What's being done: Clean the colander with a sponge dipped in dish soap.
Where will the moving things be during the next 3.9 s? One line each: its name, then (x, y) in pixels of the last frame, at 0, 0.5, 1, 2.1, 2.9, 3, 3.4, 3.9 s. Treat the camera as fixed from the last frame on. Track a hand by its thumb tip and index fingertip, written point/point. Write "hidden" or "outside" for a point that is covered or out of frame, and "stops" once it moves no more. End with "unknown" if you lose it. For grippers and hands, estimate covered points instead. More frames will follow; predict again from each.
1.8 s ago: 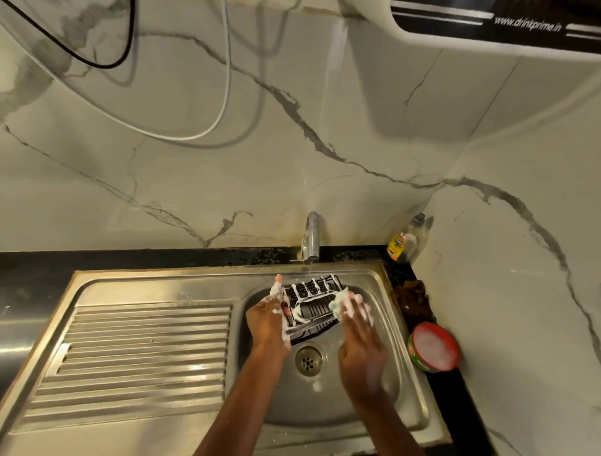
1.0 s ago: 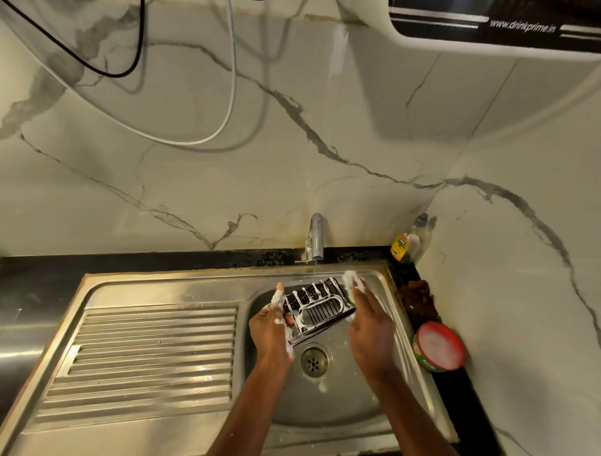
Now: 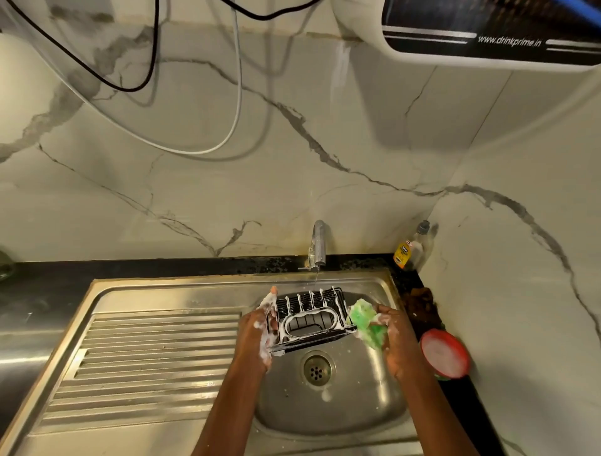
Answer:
black wire basket colander: (311, 319) (312, 339) (313, 332) (351, 332) (343, 324) (340, 321) (334, 305) (329, 304)
green soapy sponge: (367, 322) (349, 325) (341, 325) (320, 309) (330, 309) (316, 323) (349, 306) (321, 314)
left hand: (274, 294)/(274, 298) (276, 299)/(281, 309) (309, 321)/(285, 326) (313, 326)/(297, 320) (311, 313)/(288, 315) (308, 311)/(286, 317) (300, 301)/(280, 310) (294, 301)/(274, 314)
right hand: (372, 322)/(362, 313) (357, 327)/(347, 317) (345, 327)/(335, 320) (330, 339)/(319, 312) (337, 333)/(325, 310) (337, 338)/(319, 318) (350, 324)/(340, 306) (327, 330)/(319, 316)

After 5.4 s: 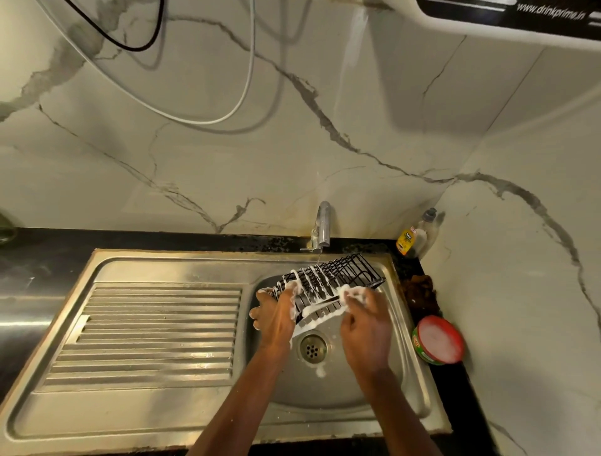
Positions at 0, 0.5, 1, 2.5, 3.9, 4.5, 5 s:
black wire basket colander: (325, 291) (322, 282) (328, 293) (331, 305) (322, 306) (322, 302) (325, 300)
green soapy sponge: (351, 297) (308, 293) (328, 283) (347, 298) (326, 299) (342, 305) (338, 311)
left hand: (293, 278)/(277, 290) (293, 279)/(281, 292) (297, 284)/(275, 295) (304, 296)/(283, 296) (282, 307)/(278, 301) stops
right hand: (343, 314)/(339, 300) (323, 294)/(310, 278) (326, 298)/(321, 277) (349, 305)/(348, 280) (342, 318)/(329, 307) (354, 325)/(341, 313) (363, 325)/(347, 314)

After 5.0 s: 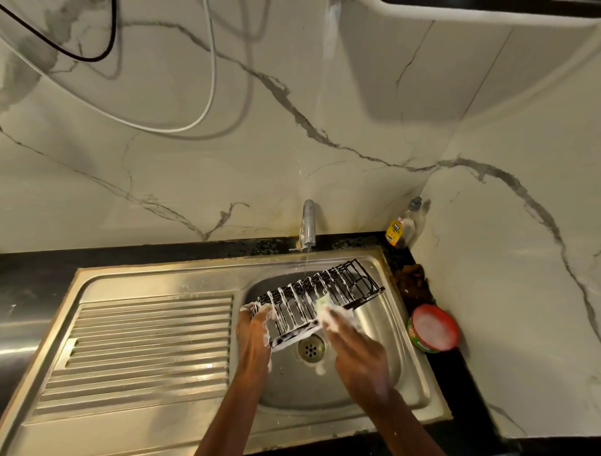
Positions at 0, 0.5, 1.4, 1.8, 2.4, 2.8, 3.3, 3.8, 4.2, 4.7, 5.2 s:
black wire basket colander: (315, 300) (313, 297) (307, 295) (305, 297) (297, 297) (300, 301) (302, 300) (299, 300) (294, 295) (298, 300) (295, 303)
green soapy sponge: (328, 310) (328, 302) (330, 268) (318, 275) (336, 260) (328, 264) (328, 285) (332, 291) (329, 286) (319, 280) (361, 280)
left hand: (270, 307)/(267, 303) (266, 303)/(266, 299) (265, 294)/(266, 292) (266, 293)/(267, 293) (256, 296)/(255, 297) (258, 300)/(258, 294) (254, 302)/(255, 298) (255, 298)/(257, 303) (247, 292)/(250, 300) (251, 304)/(253, 301) (250, 304)/(251, 301)
right hand: (354, 323)/(337, 313) (348, 321)/(333, 303) (330, 290)/(325, 269) (323, 298)/(312, 282) (337, 287)/(323, 271) (346, 285)/(339, 263) (348, 301)/(336, 287) (349, 315)/(333, 297) (353, 304)/(343, 280) (328, 301)/(318, 282) (368, 281)/(364, 272)

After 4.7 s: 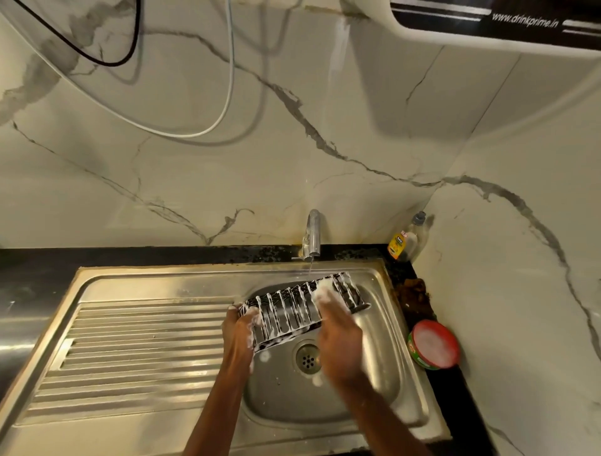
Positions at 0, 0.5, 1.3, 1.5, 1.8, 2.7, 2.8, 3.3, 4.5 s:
black wire basket colander: (300, 309) (298, 312) (323, 314) (320, 313) (311, 314) (314, 319) (310, 316) (306, 313) (314, 305)
green soapy sponge: (323, 291) (364, 292) (337, 279) (340, 276) (340, 273) (361, 295) (336, 297) (325, 315) (352, 303)
left hand: (254, 311)/(256, 308) (253, 312)/(255, 309) (318, 320)/(309, 320) (323, 316)/(314, 320) (296, 310)/(292, 314) (302, 307)/(295, 315) (301, 304)/(294, 314) (300, 297)/(291, 308) (287, 298)/(283, 304)
right hand: (332, 312)/(322, 293) (371, 294)/(367, 285) (349, 281)/(344, 268) (345, 277)/(343, 265) (352, 292)/(343, 267) (369, 320)/(363, 288) (353, 325)/(344, 293) (349, 335)/(336, 309) (370, 327)/(366, 298)

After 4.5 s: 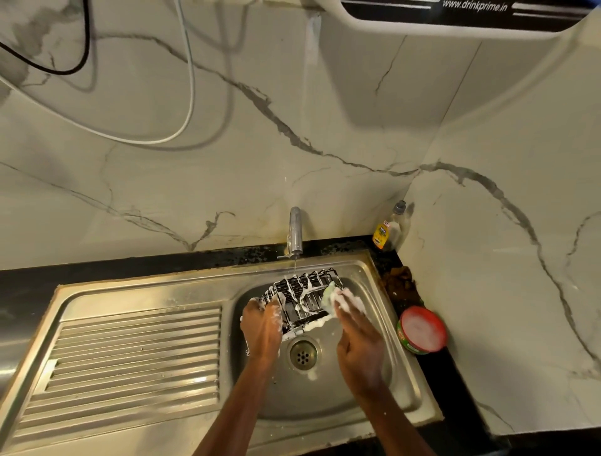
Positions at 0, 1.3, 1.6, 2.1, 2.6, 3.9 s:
black wire basket colander: (299, 304) (303, 311) (300, 310) (299, 315) (299, 340) (295, 320)
green soapy sponge: (335, 298) (337, 284) (353, 282) (323, 298) (322, 297) (324, 275)
left hand: (271, 299)/(268, 305) (267, 313)/(275, 312) (257, 306)/(267, 303) (266, 302)/(281, 308) (281, 313)/(279, 295) (263, 298)/(267, 298)
right hand: (355, 320)/(348, 292) (344, 321)/(336, 294) (368, 300)/(353, 269) (345, 323)/(325, 292) (326, 299)/(316, 287) (335, 280)/(338, 267)

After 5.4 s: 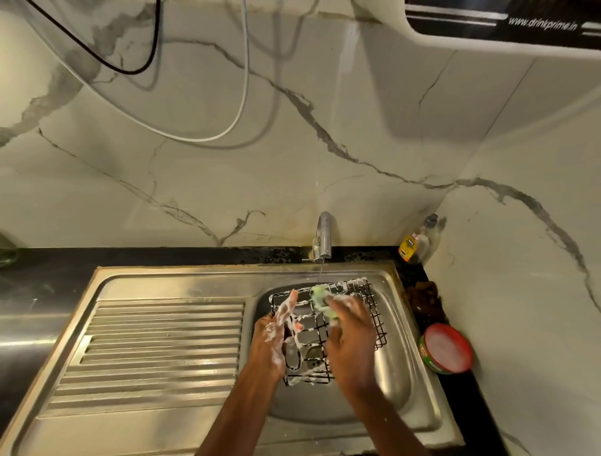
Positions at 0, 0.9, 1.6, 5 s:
green soapy sponge: (324, 301) (313, 318) (341, 298) (329, 367)
left hand: (294, 304)/(298, 302) (286, 304)/(295, 313) (297, 302)/(303, 309) (279, 295)/(281, 294)
right hand: (343, 318)/(335, 287) (338, 339)/(319, 313) (348, 315)/(344, 293) (350, 359)/(338, 329)

